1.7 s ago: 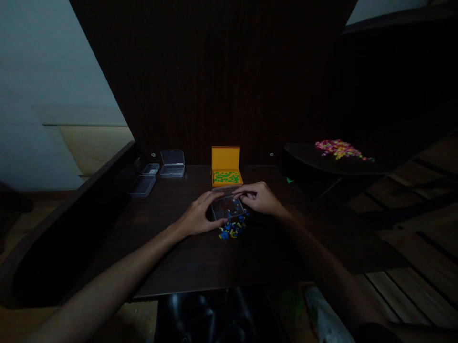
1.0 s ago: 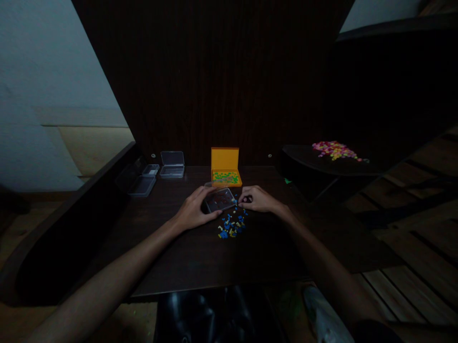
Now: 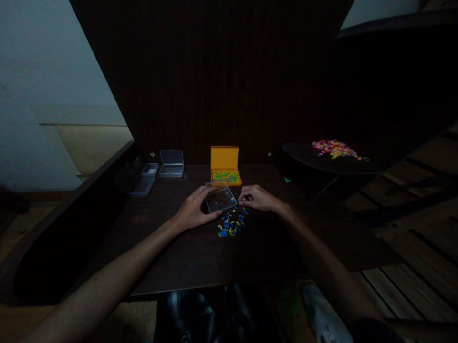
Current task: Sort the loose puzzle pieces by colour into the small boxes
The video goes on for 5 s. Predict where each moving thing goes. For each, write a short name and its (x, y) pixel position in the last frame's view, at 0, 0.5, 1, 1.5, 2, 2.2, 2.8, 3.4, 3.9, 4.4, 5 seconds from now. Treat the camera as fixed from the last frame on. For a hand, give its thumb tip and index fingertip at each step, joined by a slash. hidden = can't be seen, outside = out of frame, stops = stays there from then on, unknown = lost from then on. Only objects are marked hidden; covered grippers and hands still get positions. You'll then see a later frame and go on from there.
right hand: (241, 203)/(238, 204) (240, 205)/(237, 203) (243, 203)/(239, 205) (244, 204)/(242, 205) (243, 202)/(241, 202) (240, 200)/(239, 200) (235, 201)/(234, 200) (237, 197)/(231, 195) (243, 202)/(238, 203) (240, 209)/(237, 208) (242, 212)/(238, 210)

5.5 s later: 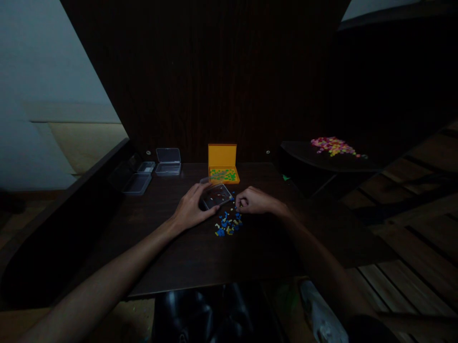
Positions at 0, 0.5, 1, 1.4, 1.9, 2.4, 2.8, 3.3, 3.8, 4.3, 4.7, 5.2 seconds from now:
tiny puzzle piece: (237, 207) (232, 198) (230, 200) hidden hidden hidden hidden hidden hidden hidden hidden hidden
left hand: (216, 207)/(213, 185) (218, 209)/(216, 187) (222, 215)/(221, 192) (221, 214)/(220, 191) (220, 212)/(217, 190) (220, 213)/(218, 190) (219, 211)/(217, 190) (218, 211)/(216, 189) (218, 211)/(216, 189) (220, 213)/(218, 191) (221, 215)/(220, 193) (221, 216)/(223, 193)
right hand: (240, 210)/(238, 210) (235, 200)/(234, 200) (232, 202)/(230, 200) (236, 198)/(230, 196) (236, 200)/(226, 198) (235, 200)/(226, 200) (236, 203)/(229, 204) (233, 217)/(230, 217) (232, 216)/(229, 216) (231, 206)/(229, 205) stops

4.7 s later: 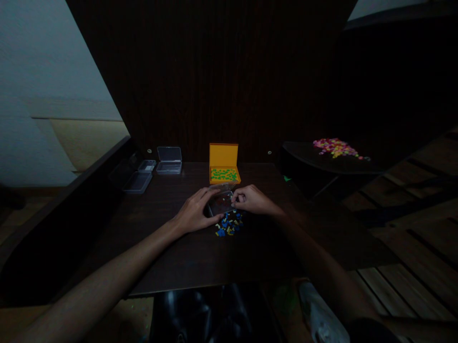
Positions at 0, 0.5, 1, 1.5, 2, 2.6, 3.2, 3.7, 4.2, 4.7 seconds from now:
clear plastic hinged box: (222, 203) (222, 203) (222, 203) (222, 203) (221, 200) (219, 198) (214, 193) stops
left hand: (221, 215)/(221, 192) (222, 216)/(224, 193) (222, 216)/(224, 193) (221, 216)/(222, 193) (220, 212)/(218, 190) (219, 210)/(216, 188) (214, 205)/(211, 184) stops
right hand: (234, 205)/(233, 205) (234, 207)/(232, 206) (234, 206)/(231, 206) (233, 199)/(232, 199) (230, 196)/(233, 206) (240, 177)/(239, 193) (230, 194)/(231, 201) (232, 218)/(227, 219) (235, 218)/(230, 218) (232, 222)/(226, 223)

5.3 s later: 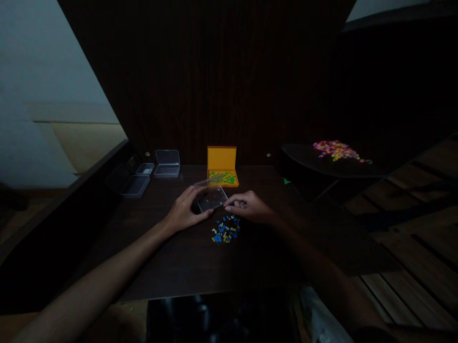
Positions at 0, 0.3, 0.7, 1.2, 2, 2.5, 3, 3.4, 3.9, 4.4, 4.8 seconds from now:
clear plastic hinged box: (211, 198) (213, 200) (215, 205) (214, 199) (213, 198) (217, 204) (221, 210) (221, 209) (218, 203) stops
left hand: (211, 210)/(209, 188) (214, 212)/(211, 190) (216, 216)/(213, 192) (213, 211)/(209, 188) (213, 211)/(209, 188) (218, 216)/(217, 192) (220, 222)/(221, 197) (220, 222)/(221, 197) (216, 215)/(214, 193) stops
right hand: (226, 209)/(225, 209) (224, 204)/(222, 205) (225, 207)/(220, 211) (233, 213)/(234, 213) (228, 219)/(227, 219) (229, 206)/(228, 205) (232, 214)/(231, 212) (231, 214)/(232, 210) (240, 228)/(237, 224) (239, 228)/(237, 226) (239, 228)/(234, 227)

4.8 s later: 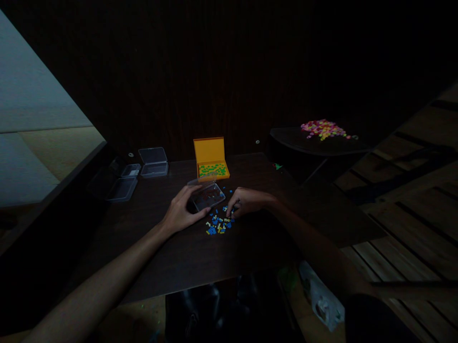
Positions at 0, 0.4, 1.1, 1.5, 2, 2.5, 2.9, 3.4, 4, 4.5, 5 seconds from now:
tiny puzzle piece: hidden (228, 214) (221, 195) hidden hidden hidden hidden hidden hidden hidden hidden
right hand: (233, 219)/(228, 218) (230, 218)/(228, 217) (223, 196)/(222, 196) (231, 206)/(220, 205) (227, 208)/(217, 202) (222, 200)/(218, 200) (222, 203)/(219, 203) (221, 201)/(219, 201) (222, 197)/(219, 197) (229, 224)/(224, 224) (230, 217)/(225, 218)

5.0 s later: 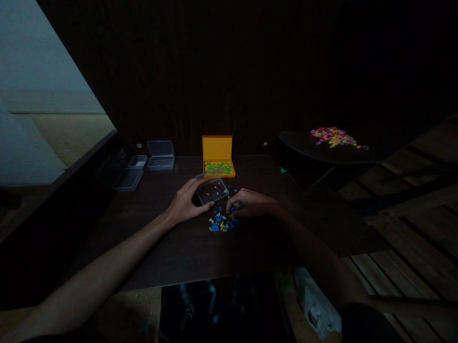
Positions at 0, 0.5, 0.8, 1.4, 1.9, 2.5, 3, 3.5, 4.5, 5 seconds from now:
tiny puzzle piece: hidden hidden hidden (226, 211) (224, 196) (226, 199) hidden hidden hidden hidden
right hand: (233, 215)/(227, 216) (231, 216)/(228, 218) (232, 217)/(229, 218) (228, 213)/(226, 215) (227, 197)/(224, 198) (228, 199)/(226, 201) (229, 222)/(226, 224) (228, 223)/(223, 222) (230, 222)/(226, 223) (227, 226)/(224, 227)

